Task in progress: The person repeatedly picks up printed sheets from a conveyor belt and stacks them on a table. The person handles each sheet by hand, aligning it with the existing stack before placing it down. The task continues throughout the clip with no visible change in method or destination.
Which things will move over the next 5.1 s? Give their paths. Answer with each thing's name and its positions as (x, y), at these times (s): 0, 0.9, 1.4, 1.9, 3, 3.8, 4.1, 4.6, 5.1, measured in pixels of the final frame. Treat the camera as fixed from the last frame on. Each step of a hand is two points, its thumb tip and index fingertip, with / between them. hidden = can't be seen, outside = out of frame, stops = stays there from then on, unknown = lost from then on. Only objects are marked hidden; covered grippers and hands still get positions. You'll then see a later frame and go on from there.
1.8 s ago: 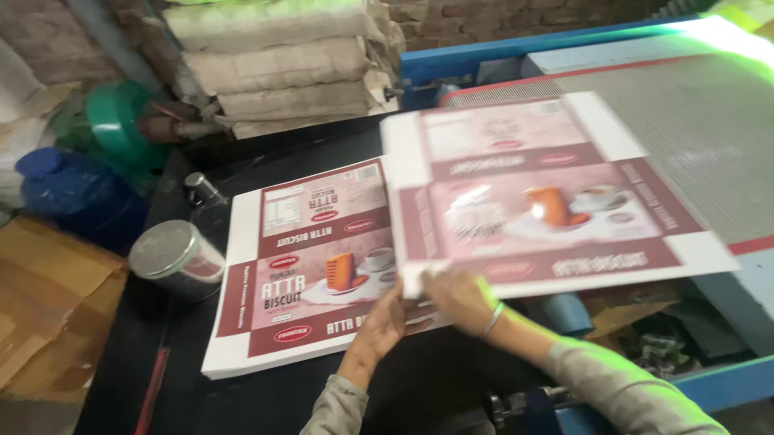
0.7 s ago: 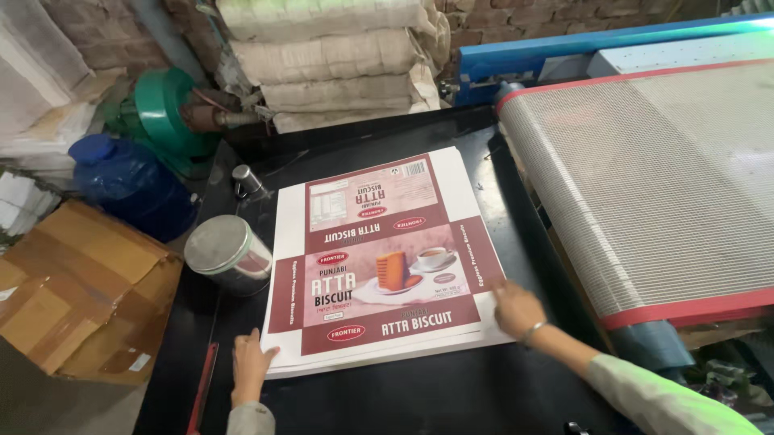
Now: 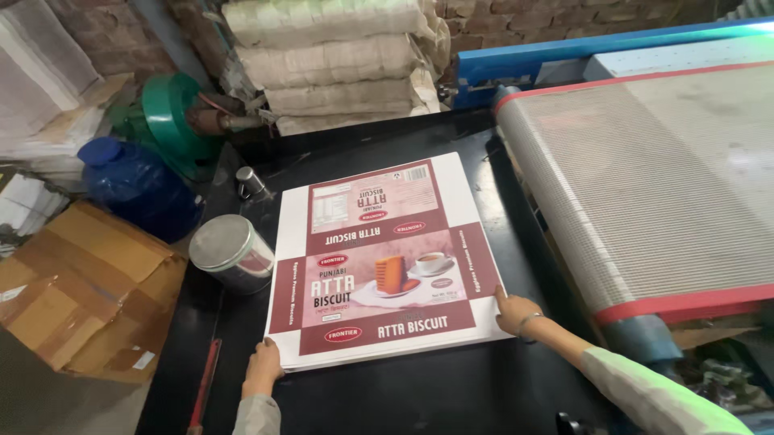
printed biscuit carton sheet: hidden hidden outside outside outside (637, 212) (502, 215) (391, 250) (385, 248)
left hand: (281, 373)/(268, 338) (437, 311)/(424, 296) (437, 314)/(427, 298) (435, 309)/(425, 295) (424, 300)/(425, 295) (449, 272)/(467, 282) (350, 299)/(352, 289) (275, 334)/(268, 330) (288, 378)/(265, 333)
right hand: (501, 316)/(501, 284) (584, 234)/(582, 218) (585, 232)/(583, 218) (593, 230)/(590, 214) (739, 234)/outside (482, 303)/(473, 288) (478, 315)/(450, 288) (486, 337)/(457, 320) (502, 337)/(486, 282)

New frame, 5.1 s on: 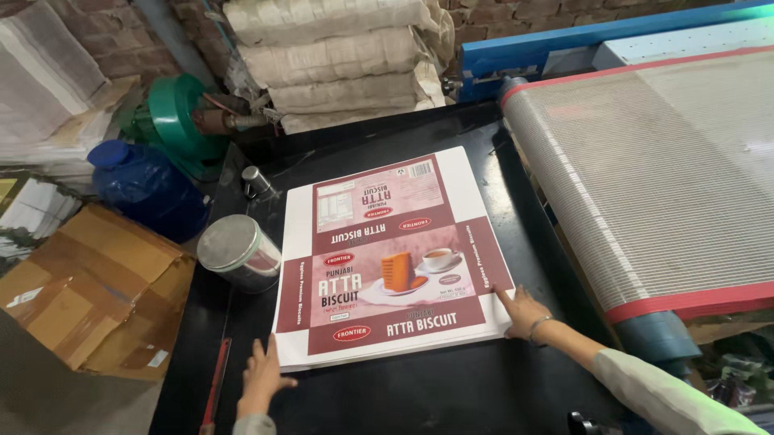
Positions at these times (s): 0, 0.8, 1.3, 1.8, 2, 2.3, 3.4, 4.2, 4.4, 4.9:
printed biscuit carton sheet: hidden outside outside outside outside outside (418, 224) (390, 246) (389, 245) (385, 250)
left hand: (294, 381)/(270, 336) (334, 356)/(315, 309) (427, 299)/(415, 289) (410, 295)/(414, 293) (409, 295)/(415, 295) (406, 296)/(415, 298) (315, 322)/(315, 310) (297, 372)/(275, 333) (296, 366)/(279, 337) (326, 356)/(303, 310)
right hand: (508, 337)/(492, 281) (546, 258)/(540, 206) (592, 240)/(600, 198) (643, 223)/(662, 187) (688, 218)/(708, 190) (761, 242)/outside (524, 269)/(508, 246) (518, 334)/(499, 283) (515, 334)/(495, 282) (521, 282)/(509, 236)

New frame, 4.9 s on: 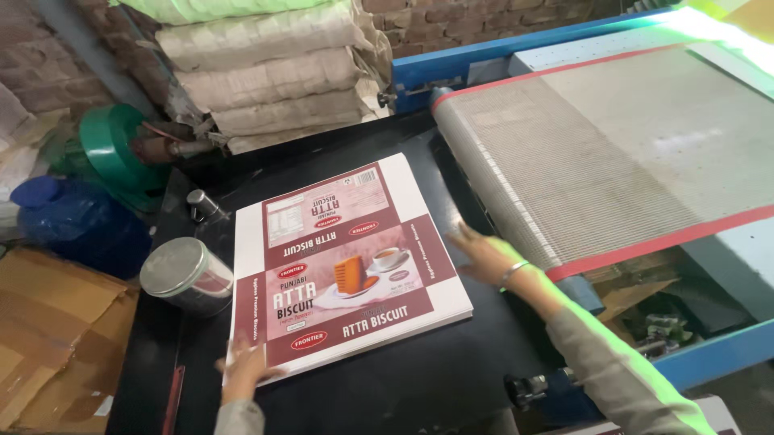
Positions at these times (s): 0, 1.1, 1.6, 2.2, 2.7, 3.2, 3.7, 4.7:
printed biscuit carton sheet: (740, 66) (740, 66) (740, 66) (693, 118) (573, 175) (385, 228) (342, 252) (343, 258)
left hand: (290, 373)/(263, 329) (354, 308)/(344, 296) (356, 308)/(347, 296) (353, 304)/(338, 296) (411, 273)/(427, 277) (274, 331)/(270, 319) (246, 365)/(237, 356) (261, 359)/(242, 345)
right hand: (464, 272)/(449, 231) (507, 232)/(504, 216) (555, 204)/(560, 185) (614, 212)/(652, 184) (448, 269)/(448, 266) (446, 290)/(425, 271) (457, 300)/(444, 285) (463, 273)/(460, 256)

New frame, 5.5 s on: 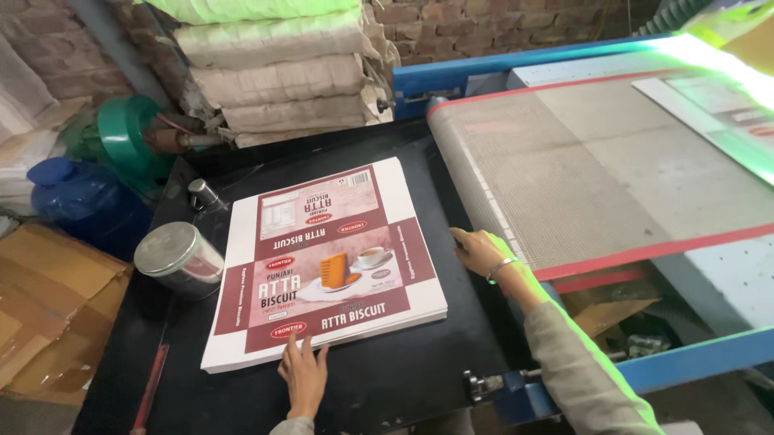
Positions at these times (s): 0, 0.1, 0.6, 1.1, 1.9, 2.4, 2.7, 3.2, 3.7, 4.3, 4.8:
printed biscuit carton sheet: (726, 118) (726, 118) (726, 118) (726, 118) (615, 147) (389, 218) (312, 244) (319, 250) stops
left hand: (326, 349)/(308, 337) (325, 348)/(308, 337) (325, 347)/(310, 339) (332, 351)/(319, 340) (343, 342)/(332, 331) (341, 313)/(355, 301) (287, 341)/(282, 321) (222, 339)/(207, 330) (235, 368)/(209, 329) (234, 386)/(230, 331) (328, 333)/(308, 313)
right hand: (457, 250)/(453, 229) (457, 251)/(453, 230) (451, 273)/(437, 251) (517, 217)/(519, 199) (578, 231)/(584, 223) (367, 340)/(356, 323) (383, 318)/(352, 299) (417, 309)/(401, 289) (424, 306)/(433, 271) (424, 296)/(418, 261) (445, 294)/(435, 273)

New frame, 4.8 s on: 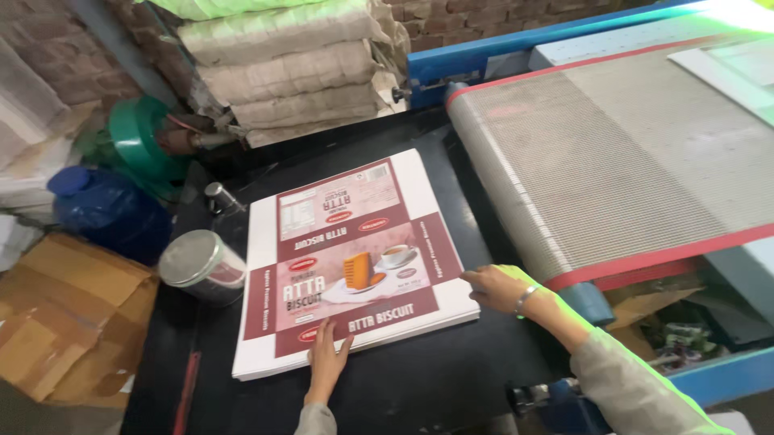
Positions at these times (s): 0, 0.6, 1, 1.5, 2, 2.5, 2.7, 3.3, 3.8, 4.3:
printed biscuit carton sheet: (735, 75) (735, 75) (735, 75) (693, 126) (563, 184) (385, 235) (348, 249) (344, 257) (347, 259) (341, 254)
left hand: (353, 336)/(331, 317) (346, 340)/(329, 323) (337, 339)/(320, 326) (333, 338)/(319, 329) (377, 322)/(400, 311) (279, 340)/(272, 326) (247, 349)/(244, 339) (262, 366)/(237, 347) (264, 383)/(249, 352) (343, 348)/(321, 321)
right hand: (475, 295)/(463, 273) (487, 267)/(482, 250) (555, 213)/(560, 192) (655, 224)/(672, 206) (462, 264)/(455, 257) (427, 313)/(393, 292) (438, 310)/(415, 291) (455, 332)/(439, 285) (462, 333)/(436, 288) (485, 237)/(487, 199)

